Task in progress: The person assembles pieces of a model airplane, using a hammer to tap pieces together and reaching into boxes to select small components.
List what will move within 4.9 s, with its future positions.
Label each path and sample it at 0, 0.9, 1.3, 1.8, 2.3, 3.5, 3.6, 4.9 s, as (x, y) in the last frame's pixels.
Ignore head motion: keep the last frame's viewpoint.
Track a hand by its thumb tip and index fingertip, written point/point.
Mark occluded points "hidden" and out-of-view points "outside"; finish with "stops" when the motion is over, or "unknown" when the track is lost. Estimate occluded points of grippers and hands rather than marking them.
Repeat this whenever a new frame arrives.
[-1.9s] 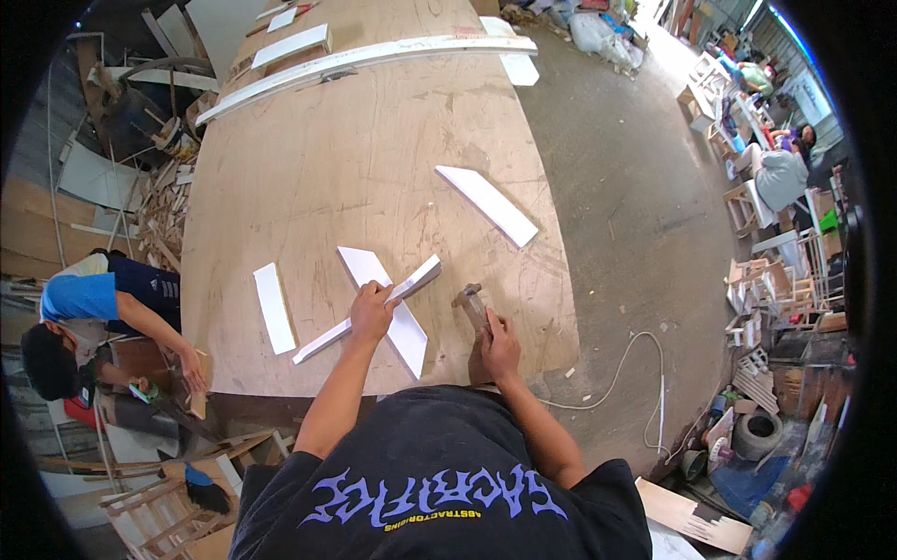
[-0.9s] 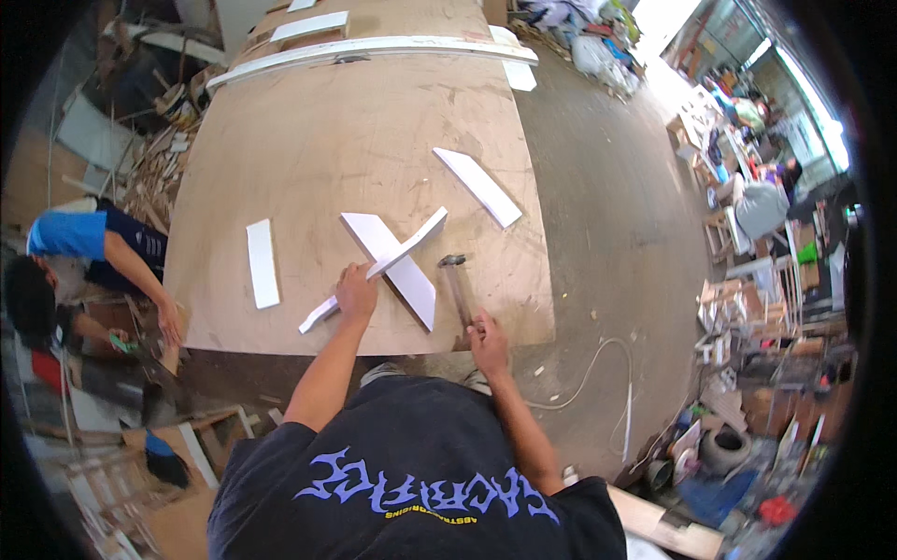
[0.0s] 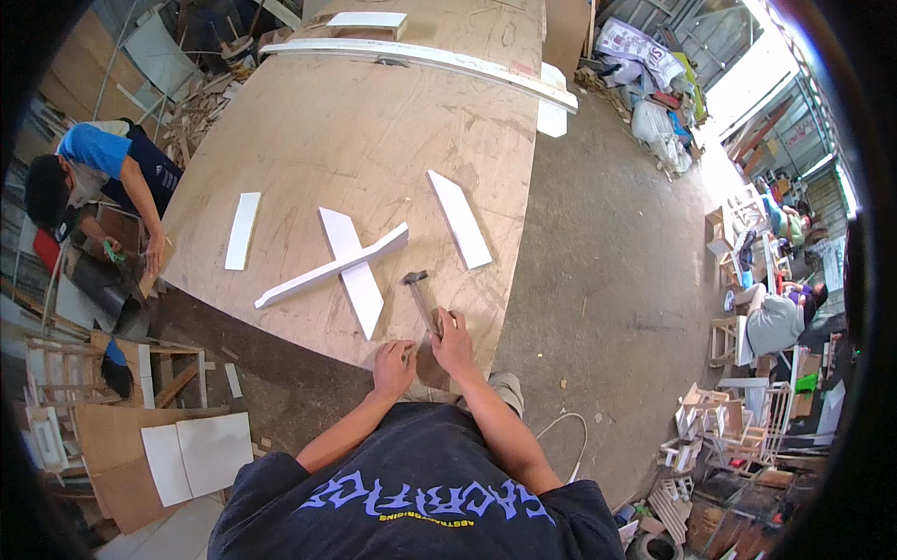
left hand: (414, 355)/(414, 344) (542, 259)/(537, 255) (586, 167)/(583, 166) (591, 112)/(587, 112) (571, 55)/(570, 55) (495, 9)/(483, 5) (494, 9)/(483, 5) (497, 2)/(483, 3)
right hand: (435, 336)/(441, 308) (569, 256)/(564, 242) (602, 177)/(597, 169) (616, 126)/(614, 126) (593, 68)/(589, 66) outside outside outside

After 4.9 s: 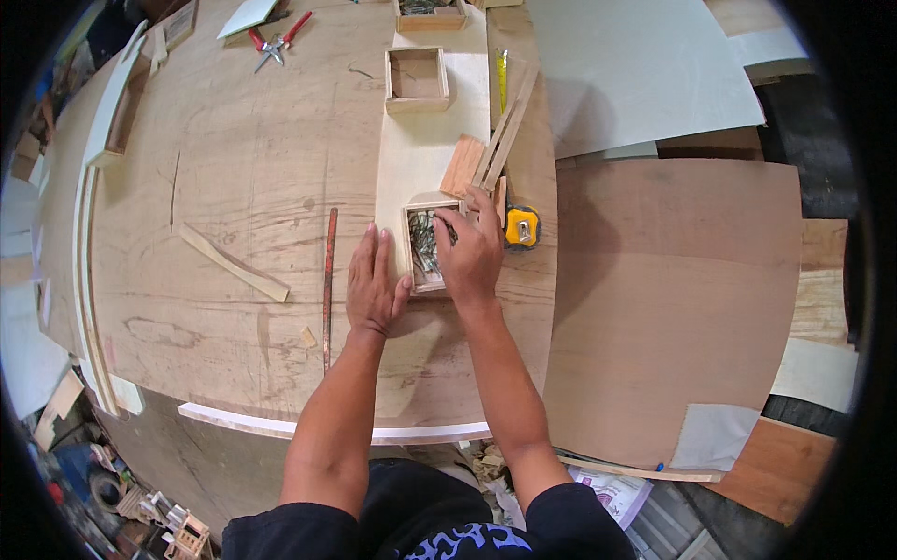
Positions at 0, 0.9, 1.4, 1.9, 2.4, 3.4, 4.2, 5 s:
small metal nail: hidden hidden hidden (447, 327) (390, 466) (148, 485) (73, 418) hidden
left hand: (412, 274)/(383, 230) (413, 276)/(382, 230) (413, 275)/(383, 230) (412, 270)/(385, 228) (354, 441)/(367, 424) (145, 486)/(145, 482) (73, 422)/(73, 421) (37, 348)/(38, 347)
right hand: (438, 224)/(443, 212) (426, 228)/(432, 216) (441, 229)/(444, 222) (454, 321)/(456, 311) (394, 467)/(398, 462) (143, 482)/(148, 479) (72, 419)/(76, 417) (48, 328)/(52, 324)

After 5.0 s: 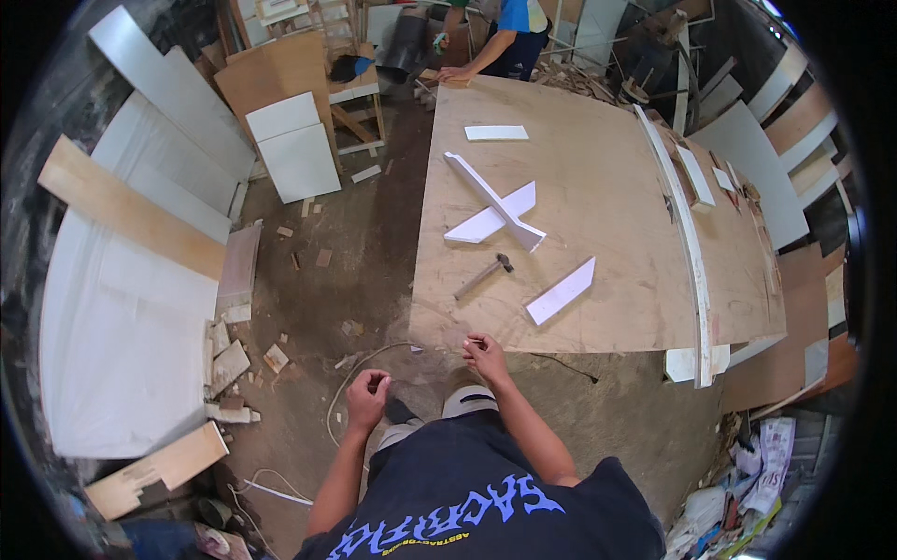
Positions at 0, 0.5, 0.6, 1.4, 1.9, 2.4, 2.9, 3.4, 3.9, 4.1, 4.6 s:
wooden-handled hammer: (482, 276) (487, 273) (492, 272) (455, 204) (515, 177) (537, 152) (558, 147) (551, 143) (549, 145) stops
white rectangular board: (496, 133) (496, 133) (496, 133) (499, 131) (506, 131) (544, 155) (550, 155) stops
left hand: (389, 379)/(387, 377) (398, 267)/(397, 266) (392, 255)/(391, 256) (476, 157)/(478, 156) (488, 151)/(488, 150) (520, 171)/(522, 169) stops
right hand: (464, 341)/(467, 337) (464, 294)/(486, 293) (471, 291)/(489, 294) (432, 234)/(428, 244) (482, 198)/(477, 207) (507, 172)/(503, 182) (533, 173)/(538, 177) stops

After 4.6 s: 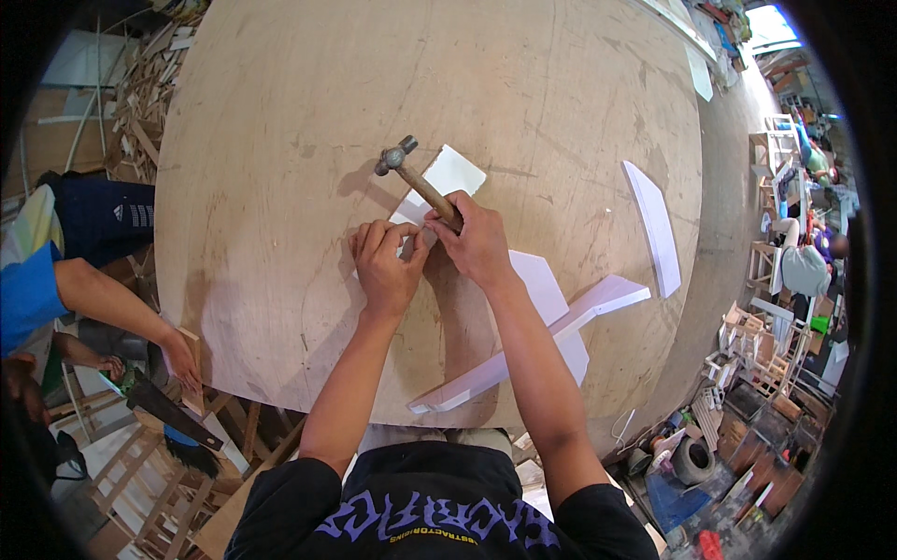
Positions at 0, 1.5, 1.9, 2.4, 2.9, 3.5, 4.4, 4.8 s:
wooden-handled hammer: (422, 185) (456, 245) (461, 247) (460, 246) (449, 246) (453, 197) (472, 201) (440, 181)
right hand: (430, 222)/(444, 210) (470, 277)/(477, 255) (471, 281)/(477, 259) (470, 279)/(477, 261) (466, 277)/(473, 262) (445, 238)/(453, 224) (435, 240)/(453, 234) (433, 225)/(444, 210)

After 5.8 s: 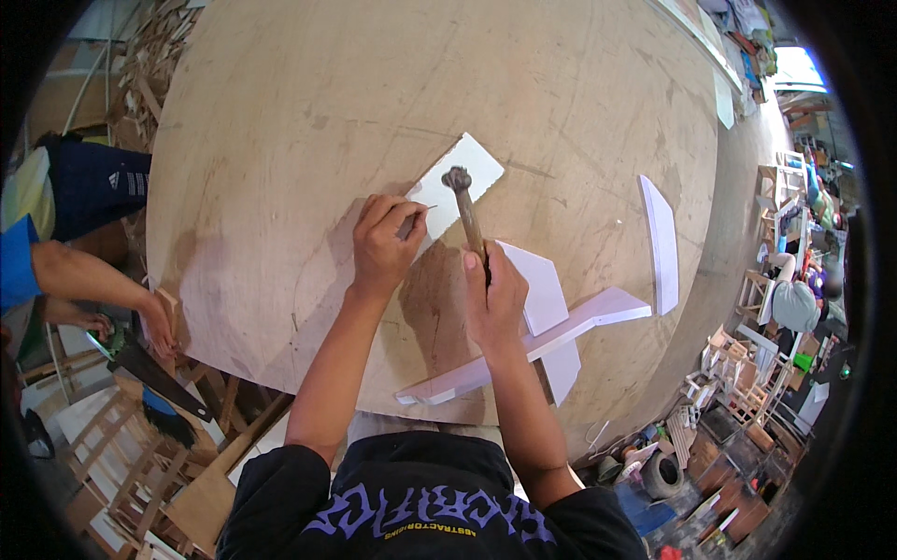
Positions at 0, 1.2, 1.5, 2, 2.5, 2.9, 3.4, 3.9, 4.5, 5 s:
wooden-handled hammer: (468, 217) (471, 234) (455, 231) (457, 229) (456, 231) (466, 235) (455, 232) (465, 233) (452, 236) (490, 221)
right hand: (466, 254)/(475, 247) (467, 271)/(479, 253) (466, 267)/(475, 254) (463, 262)/(472, 251) (463, 267)/(472, 251) (467, 270)/(476, 252) (465, 270)/(475, 252) (471, 268)/(478, 253) (465, 268)/(474, 253) (485, 255)/(484, 246)

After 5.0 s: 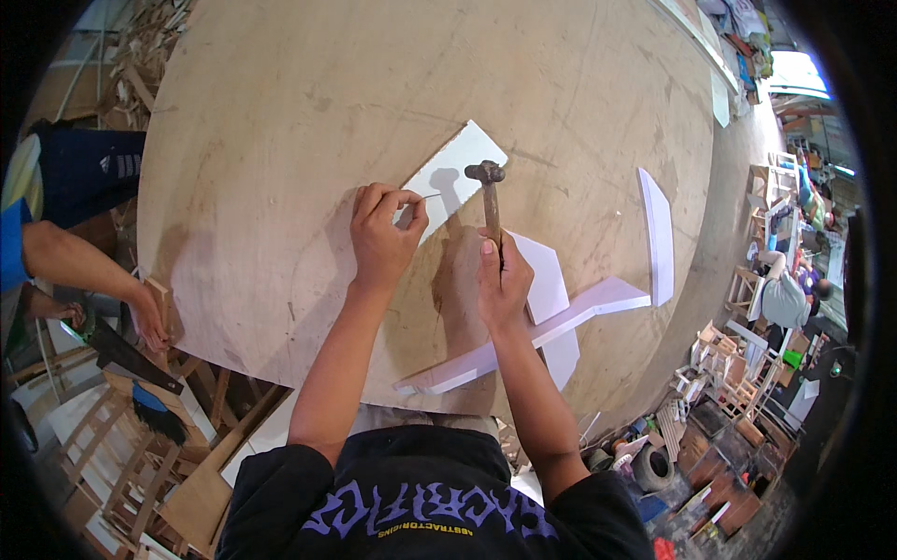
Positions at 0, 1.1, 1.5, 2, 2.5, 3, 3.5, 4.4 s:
wooden-handled hammer: (491, 209) (463, 229) (457, 227) (468, 225) (488, 219) (463, 213) (453, 215) (452, 217)
right hand: (486, 242)/(484, 234) (464, 264)/(474, 249) (462, 264)/(472, 249) (464, 260)/(475, 243) (479, 254)/(482, 245) (466, 250)/(472, 241) (458, 252)/(467, 240) (459, 256)/(467, 243)

